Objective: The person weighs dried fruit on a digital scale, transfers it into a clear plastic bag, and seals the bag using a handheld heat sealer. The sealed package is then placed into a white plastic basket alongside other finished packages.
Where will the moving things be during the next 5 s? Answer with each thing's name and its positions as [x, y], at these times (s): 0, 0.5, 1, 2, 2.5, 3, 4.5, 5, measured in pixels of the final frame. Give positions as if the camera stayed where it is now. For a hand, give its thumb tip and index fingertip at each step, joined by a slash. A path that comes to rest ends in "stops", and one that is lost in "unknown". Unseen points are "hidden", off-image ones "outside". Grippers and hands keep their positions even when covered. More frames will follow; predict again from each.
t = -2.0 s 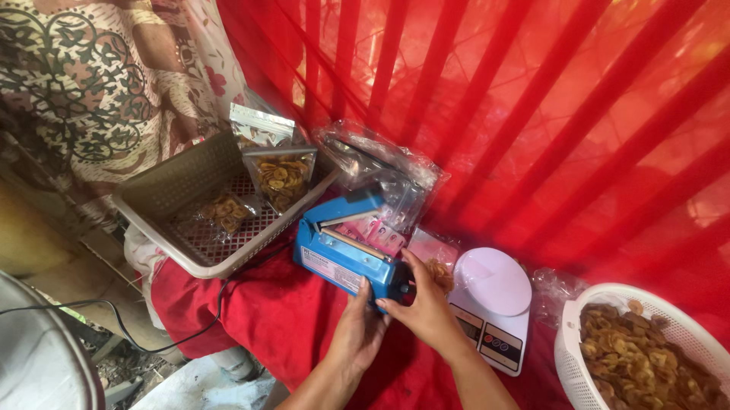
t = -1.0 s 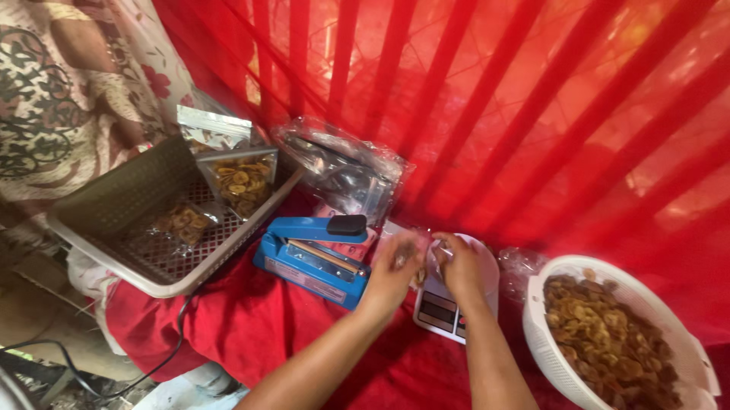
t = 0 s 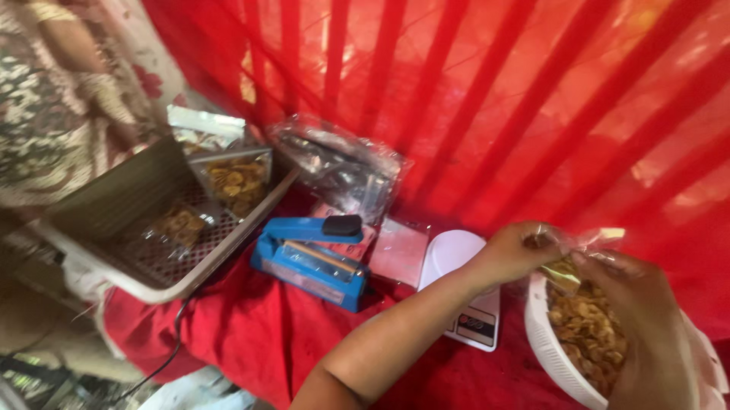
small clear bag with banana chips: [568, 260] [631, 278] [613, 267] [648, 293] [659, 305] [659, 294] hidden hidden
left hand: [565, 247]/[562, 245] [619, 280]/[621, 278] [604, 260]/[604, 255] [656, 299]/[657, 291] [631, 291]/[631, 292] [659, 276]/[661, 271] [413, 221]/[424, 201] [416, 213]/[421, 202]
right hand: [579, 255]/[574, 253] [636, 271]/[635, 271] [625, 278]/[618, 273] [658, 289]/[658, 285] [662, 309]/[659, 298] [686, 287]/[684, 277] [411, 294]/[403, 284] [406, 282]/[406, 275]

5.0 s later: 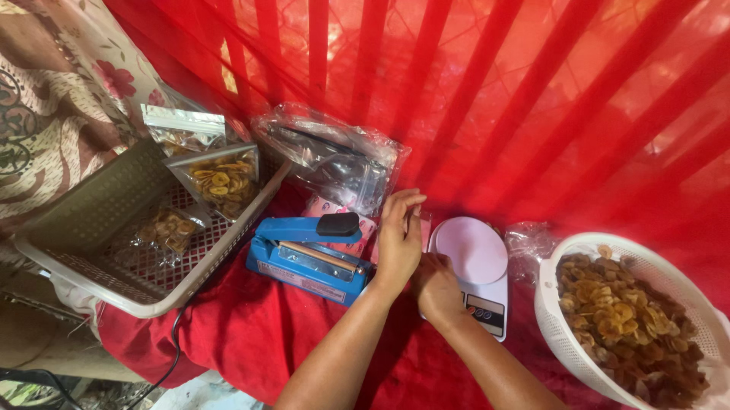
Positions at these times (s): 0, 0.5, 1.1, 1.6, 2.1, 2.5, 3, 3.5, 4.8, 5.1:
small clear plastic bag: hidden hidden [489, 242] [471, 245] [486, 250] [543, 256] [549, 262] [533, 257] stops
left hand: [417, 210]/[422, 199] [413, 209]/[417, 198] [425, 209]/[456, 220] [460, 243]/[452, 224] [468, 246]/[471, 245] [530, 250]/[542, 250] [537, 267]/[557, 254] [519, 264]/[537, 257] [526, 272]/[541, 242] [531, 284]/[546, 255]
right hand: [410, 280]/[409, 272] [404, 278]/[405, 260] [523, 239]/[519, 230] [480, 248]/[495, 235] [505, 256]/[500, 250] [610, 294]/[609, 281] [639, 295]/[634, 295] [626, 296]/[625, 284] [606, 319]/[612, 315] [614, 290]/[616, 282]

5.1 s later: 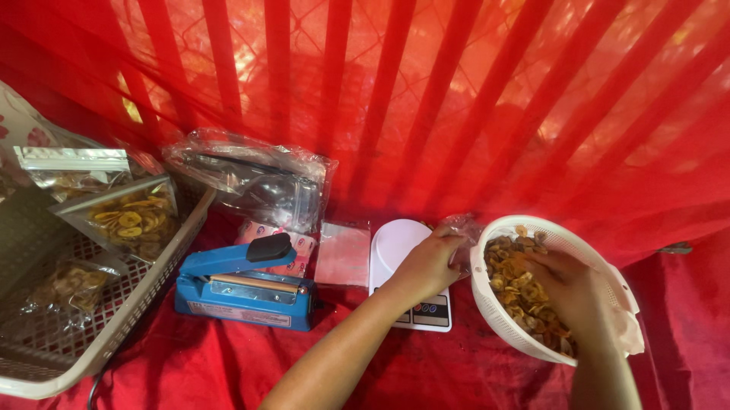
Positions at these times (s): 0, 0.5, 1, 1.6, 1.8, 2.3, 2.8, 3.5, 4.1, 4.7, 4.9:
small clear plastic bag: [462, 251] [459, 244] [462, 246] [460, 251] [460, 247] [464, 257] [460, 249] [467, 263] [460, 250] [469, 265] [470, 267]
left hand: [460, 273]/[469, 244] [447, 258]/[458, 232] [451, 262]/[459, 232] [456, 268]/[466, 240] [452, 264]/[459, 233] [462, 273]/[465, 248] [463, 276]/[468, 251] [467, 280]/[471, 259] [462, 269]/[462, 243] [470, 282]/[474, 257] [471, 284]/[474, 261]
right hand: [528, 265]/[530, 258] [553, 268]/[553, 259] [548, 286]/[547, 280] [512, 255]/[511, 241] [530, 293]/[536, 284] [547, 274]/[552, 269] [480, 254]/[475, 242] [519, 270]/[520, 256] [530, 282]/[528, 276] [547, 284]/[550, 278] [519, 269]/[516, 258]

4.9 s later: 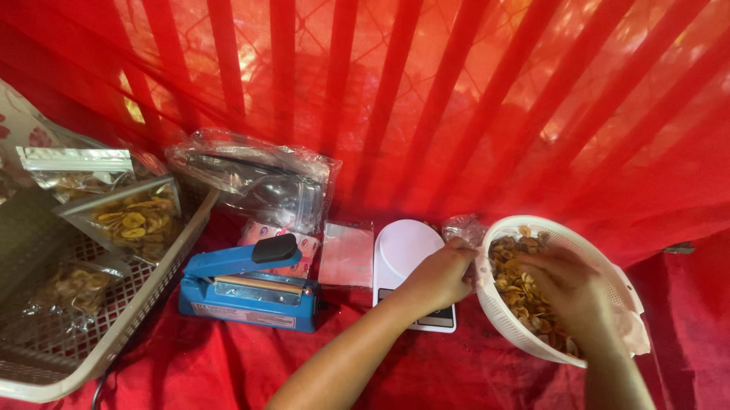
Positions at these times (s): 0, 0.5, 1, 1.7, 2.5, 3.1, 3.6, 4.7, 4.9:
small clear plastic bag: [474, 268] [467, 255] [478, 267] [476, 265] [465, 250] [476, 266] [469, 252] stops
left hand: [476, 285]/[478, 262] [468, 273]/[470, 247] [478, 282]/[481, 256] [470, 280]/[477, 256] [462, 266]/[467, 236] [479, 281]/[482, 257] [465, 269]/[471, 241] [470, 275]/[474, 250] [467, 272]/[472, 248]
right hand: [524, 269]/[520, 258] [550, 294]/[551, 285] [511, 278]/[492, 254] [547, 275]/[545, 269] [514, 288]/[513, 280] [496, 266]/[490, 255] [527, 278]/[535, 273] [558, 271]/[555, 265] [558, 297]/[555, 280]

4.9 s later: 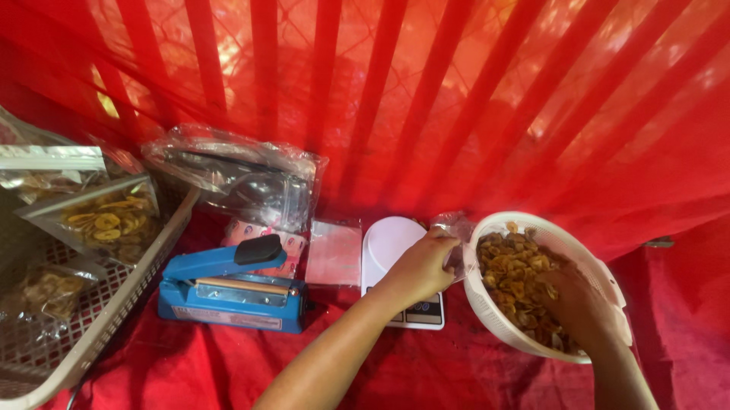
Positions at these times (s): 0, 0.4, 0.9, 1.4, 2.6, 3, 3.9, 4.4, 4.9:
small clear plastic bag: [456, 257] [463, 269] [459, 265] [459, 261] [464, 272] [466, 267] [467, 270] [464, 266] [474, 278]
left hand: [455, 274]/[460, 250] [459, 283]/[467, 263] [458, 282]/[463, 257] [458, 275]/[462, 251] [461, 284]/[469, 265] [466, 281]/[468, 265] [464, 286]/[473, 266] [465, 280]/[468, 252] [469, 291]/[478, 265]
right hand: [544, 297]/[541, 280] [537, 270]/[535, 262] [473, 253]/[470, 246] [538, 286]/[536, 283] [480, 269]/[473, 259] [504, 263]/[500, 256] [525, 277]/[530, 279] [549, 298]/[548, 296] [521, 272]/[513, 255]

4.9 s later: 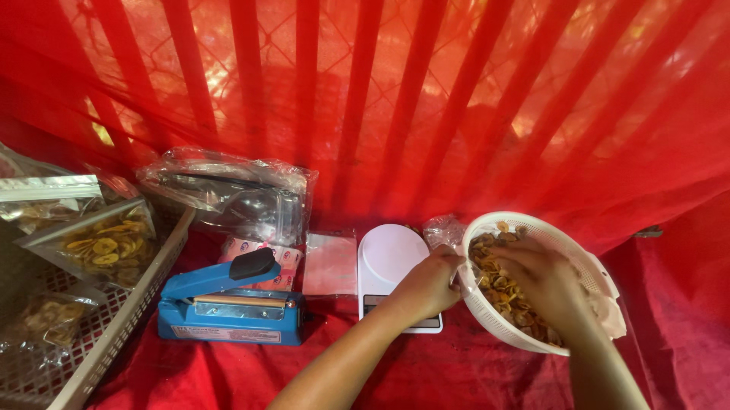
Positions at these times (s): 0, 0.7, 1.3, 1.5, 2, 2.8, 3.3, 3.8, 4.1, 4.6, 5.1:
small clear plastic bag: [462, 274] [456, 269] [451, 263] [451, 265] [455, 265] [453, 268] [457, 266] [453, 265] [452, 265] [443, 255] [458, 272]
pinch of banana chips: hidden hidden hidden hidden hidden hidden [544, 264] [462, 255] [447, 267] [438, 261] [454, 276]
left hand: [458, 288]/[466, 262] [456, 282]/[459, 256] [450, 271]/[454, 249] [451, 274]/[454, 248] [450, 273]/[456, 251] [453, 276]/[458, 255] [454, 277]/[455, 265] [455, 275]/[454, 253] [457, 276]/[454, 252] [444, 271]/[445, 245] [465, 286]/[465, 255]
right hand: [506, 265]/[498, 250] [525, 281]/[523, 273] [522, 272]/[518, 265] [530, 280]/[529, 275] [529, 256]/[516, 247] [532, 252]/[530, 243] [543, 260]/[548, 265] [465, 253]/[464, 248] [468, 251]/[460, 241] [550, 277]/[551, 273] [481, 248]/[480, 241]

